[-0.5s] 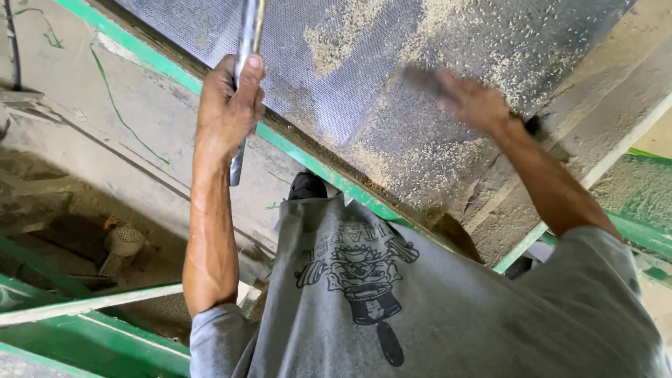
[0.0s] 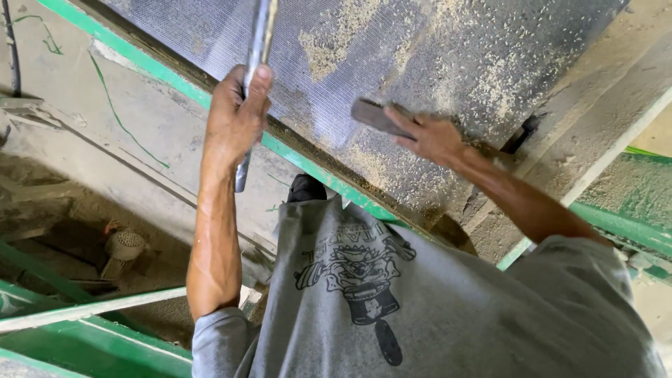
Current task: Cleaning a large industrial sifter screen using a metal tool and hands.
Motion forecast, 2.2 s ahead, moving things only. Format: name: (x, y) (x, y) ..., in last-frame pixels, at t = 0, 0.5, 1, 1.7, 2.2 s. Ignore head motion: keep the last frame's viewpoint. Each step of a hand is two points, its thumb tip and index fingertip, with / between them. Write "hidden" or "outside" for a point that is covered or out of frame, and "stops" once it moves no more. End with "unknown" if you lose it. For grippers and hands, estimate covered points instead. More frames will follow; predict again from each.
shiny metal rod: (256, 61) (248, 65) (252, 74) (244, 69) (229, 69)
dark hand brush: (382, 119) (305, 123) (390, 12) (330, 23) outside
left hand: (264, 71)/(267, 95) (256, 75)/(262, 99) (257, 84)/(263, 108) (251, 81)/(256, 106) (236, 79)/(242, 106)
right hand: (399, 124)/(397, 97) (328, 116)/(336, 122) (390, 41)/(398, 4) (347, 62)/(344, 33) (389, 6)/outside

